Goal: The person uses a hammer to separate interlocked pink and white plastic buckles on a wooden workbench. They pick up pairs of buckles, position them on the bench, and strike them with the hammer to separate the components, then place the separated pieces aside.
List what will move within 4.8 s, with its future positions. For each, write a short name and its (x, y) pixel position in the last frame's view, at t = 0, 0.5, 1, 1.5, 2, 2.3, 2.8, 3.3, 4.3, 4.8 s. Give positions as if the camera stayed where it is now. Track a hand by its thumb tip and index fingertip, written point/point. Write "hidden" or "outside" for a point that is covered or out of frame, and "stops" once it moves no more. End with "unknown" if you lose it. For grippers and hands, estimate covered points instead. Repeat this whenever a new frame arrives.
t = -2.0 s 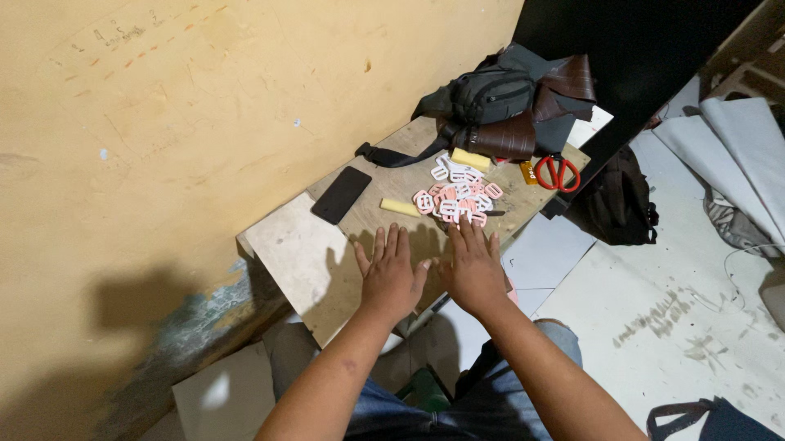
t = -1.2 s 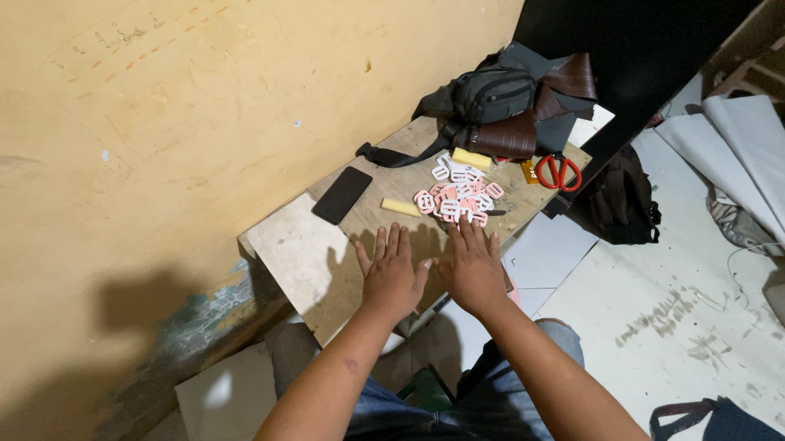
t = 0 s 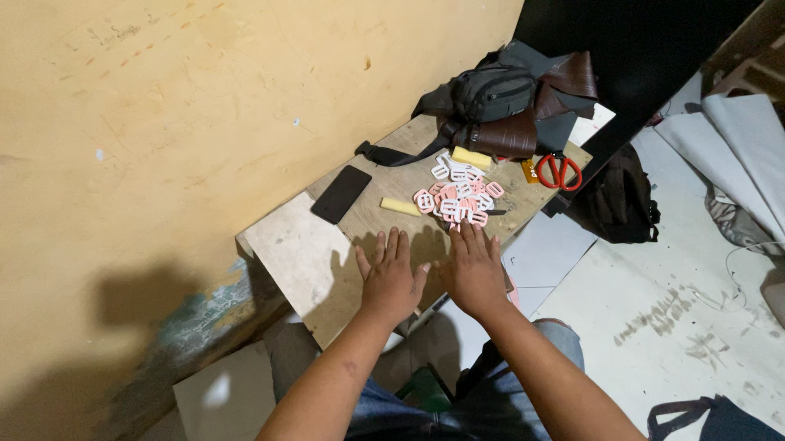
wooden-handled hammer: (494, 213) (494, 213) (494, 213) (494, 213) (494, 213) (494, 213) (483, 240) (503, 220) (439, 303) (440, 301)
white plastic buckle with pink back: hidden hidden hidden hidden (413, 278) (418, 285) (423, 291) (413, 282) (406, 299) (410, 291)
left hand: (424, 265)/(401, 233) (418, 295)/(395, 252) (418, 301)/(396, 257) (415, 307)/(396, 256) (405, 306)/(396, 254) (411, 304)/(402, 267) (425, 321)/(424, 291) (410, 274)/(409, 268) (412, 301)/(407, 290) (408, 301)/(403, 284)
right hand: (434, 261)/(453, 223) (446, 236)/(448, 205) (441, 215)/(443, 202) (442, 216)/(443, 209) (411, 277)/(414, 272) (432, 271)/(439, 270) (478, 253)/(496, 233) (503, 249)/(522, 224) (445, 329)/(455, 312) (445, 329)/(455, 311)

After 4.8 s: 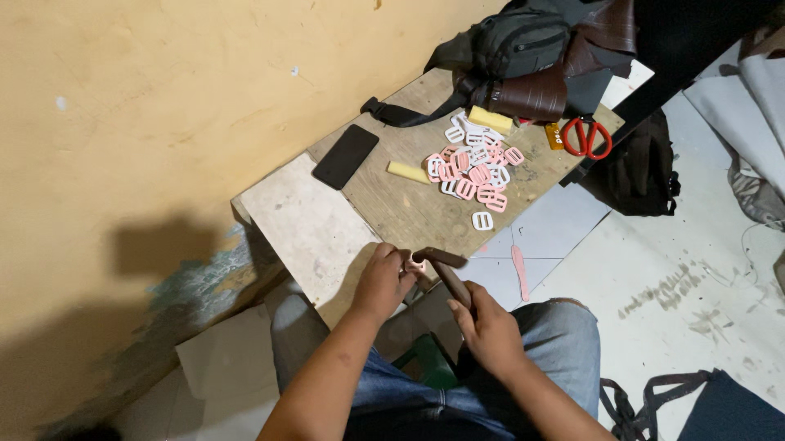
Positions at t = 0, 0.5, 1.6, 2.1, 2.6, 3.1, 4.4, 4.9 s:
left hand: (414, 274)/(410, 256) (414, 273)/(409, 255) (419, 279)/(402, 246) (410, 256)/(408, 256) (406, 257)/(406, 258) (406, 257)/(407, 255) (410, 286)/(413, 272) (410, 285)/(413, 269)
right hand: (452, 305)/(463, 286) (454, 297)/(464, 279) (446, 299)/(456, 286) (460, 301)/(469, 278) (451, 310)/(458, 277) (447, 302)/(456, 269) (448, 303)/(457, 271) (444, 295)/(450, 264)

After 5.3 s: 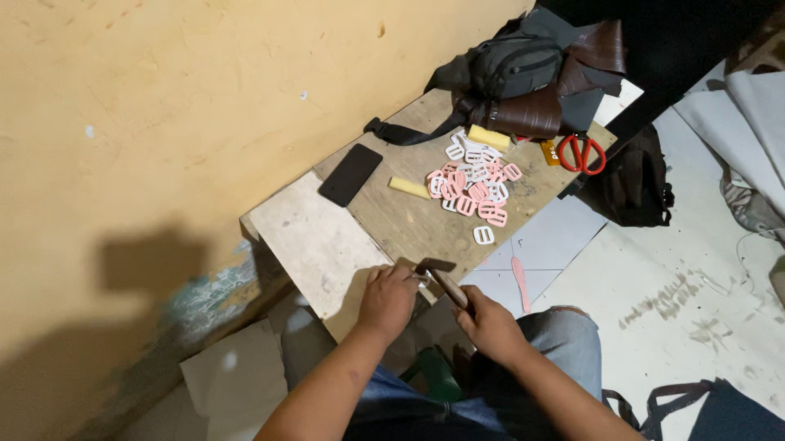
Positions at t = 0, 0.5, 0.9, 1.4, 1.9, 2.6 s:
right hand: (455, 312)/(461, 294) (458, 303)/(466, 289) (459, 304)/(470, 297) (456, 305)/(473, 307) (454, 308)/(469, 306) (460, 298)/(472, 288)

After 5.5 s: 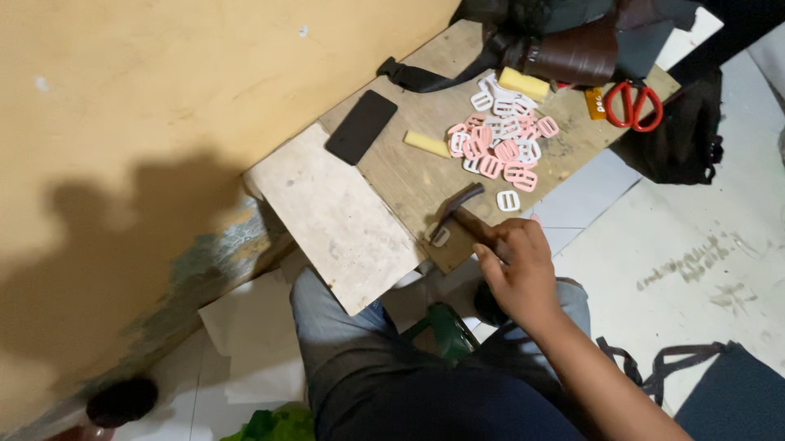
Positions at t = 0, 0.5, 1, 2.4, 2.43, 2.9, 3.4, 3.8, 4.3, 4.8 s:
wooden-handled hammer: (471, 222) (474, 218) (471, 254) (459, 254) (456, 252) (477, 224) (476, 228) (474, 233) (470, 240) (477, 226)
white plastic buckle with pink back: (439, 236) (439, 236) (432, 247) (436, 247) (435, 249) (445, 245) (401, 217) (384, 208) (362, 197) (362, 197)
pink and white plastic buckle: hidden hidden hidden hidden hidden hidden hidden (454, 147) (453, 147) (429, 225)
right hand: (480, 251)/(494, 236) (484, 251)/(494, 222) (475, 275)/(483, 253) (456, 273)/(464, 259) (456, 273)/(464, 260) (478, 244)/(488, 221) (477, 248)/(485, 225) (474, 252)/(482, 230) (469, 258)/(479, 235) (476, 248)/(482, 225)

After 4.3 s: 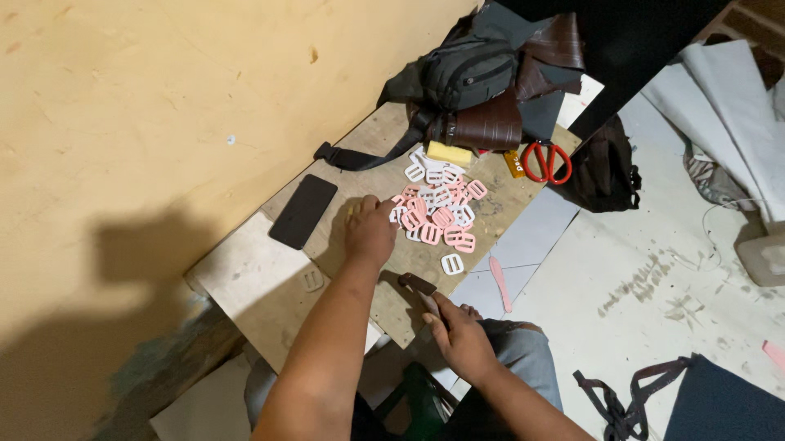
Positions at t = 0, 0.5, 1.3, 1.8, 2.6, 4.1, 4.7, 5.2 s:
wooden-handled hammer: (428, 300) (432, 286) (420, 320) (431, 323) (447, 336) (453, 314) (438, 334) (447, 326)
pink and white plastic buckle: (397, 214) (385, 293) (383, 309) (388, 314) (395, 327) (407, 324) (402, 321) (406, 327)
left hand: (396, 222)/(394, 203) (380, 289)/(376, 282) (393, 319)/(381, 297) (390, 325)/(386, 301) (397, 335)/(397, 309) (402, 328)/(400, 320) (399, 314)/(396, 314) (401, 322)/(397, 309)
right hand: (429, 319)/(436, 293) (433, 309)/(437, 284) (427, 341)/(428, 307) (441, 350)/(445, 322) (450, 359)/(454, 337) (453, 340)/(454, 306) (446, 359)/(449, 332) (450, 351)/(452, 318)

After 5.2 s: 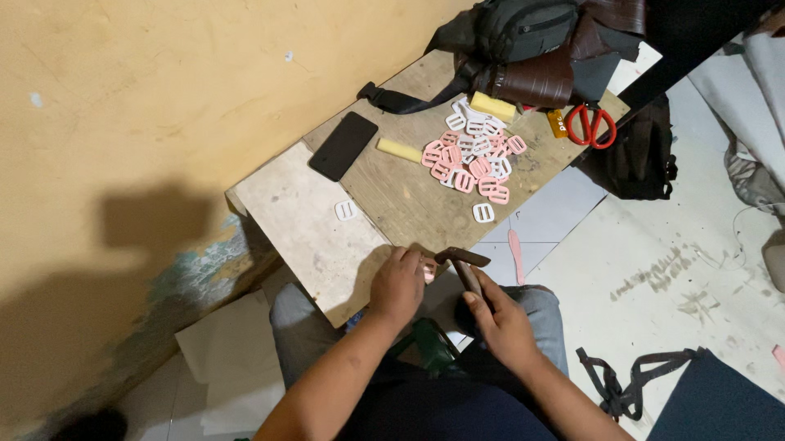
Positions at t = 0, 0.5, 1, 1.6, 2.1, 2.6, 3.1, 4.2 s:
wooden-handled hammer: (467, 276) (454, 274) (448, 280) (458, 258) (456, 267) (455, 271) (456, 272) (443, 235)
pink and white plastic buckle: (428, 272) (426, 266) (424, 261) (420, 256) (420, 259) (421, 255) (421, 262) (360, 216)
left hand: (423, 269)/(419, 256) (427, 277)/(415, 262) (426, 275)/(406, 247) (427, 269)/(417, 246) (421, 266)/(418, 247) (419, 269)/(415, 248) (416, 272)/(422, 245) (369, 230)/(354, 210)
right hand: (468, 298)/(473, 270) (458, 295)/(465, 269) (452, 300)/(456, 275) (453, 277)/(464, 269) (451, 281)/(464, 273) (450, 286)/(464, 284) (449, 288)/(465, 286) (435, 247)/(448, 252)

